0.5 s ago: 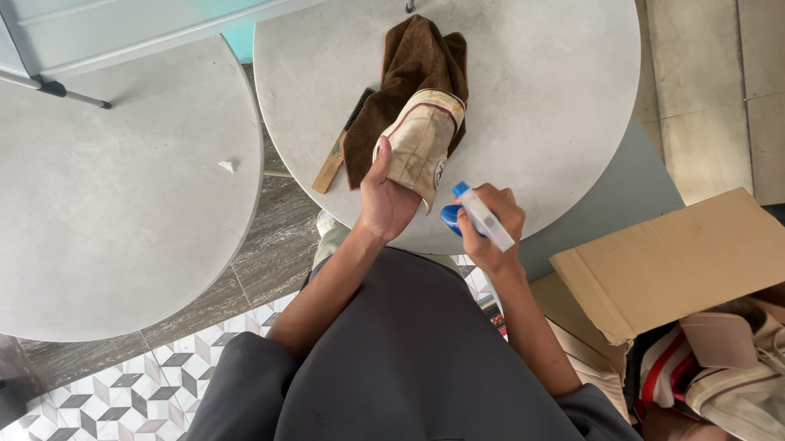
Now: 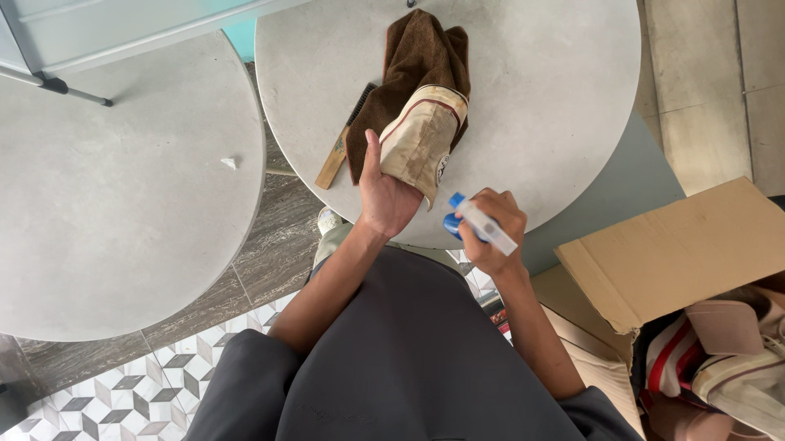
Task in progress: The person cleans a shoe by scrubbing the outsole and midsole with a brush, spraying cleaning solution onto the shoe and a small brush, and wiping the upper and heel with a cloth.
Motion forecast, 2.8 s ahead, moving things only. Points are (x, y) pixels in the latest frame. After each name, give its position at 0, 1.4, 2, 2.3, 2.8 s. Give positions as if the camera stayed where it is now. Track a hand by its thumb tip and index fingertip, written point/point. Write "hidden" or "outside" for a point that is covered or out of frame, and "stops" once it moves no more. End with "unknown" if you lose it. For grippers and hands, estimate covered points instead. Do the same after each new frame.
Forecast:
beige canvas high-top sneaker: (422, 141) (401, 154) (348, 168) (353, 170) (352, 173)
blue spray bottle: (469, 225) (479, 190) (472, 183) stops
left hand: (366, 131)/(422, 118) (340, 151)/(399, 139) (288, 169)/(339, 147) (304, 172)/(346, 154) (306, 171)/(358, 158)
right hand: (467, 217)/(462, 215) (481, 171)/(482, 164) (428, 209)/(457, 203) (383, 204)/(394, 179) (383, 193)/(413, 149)

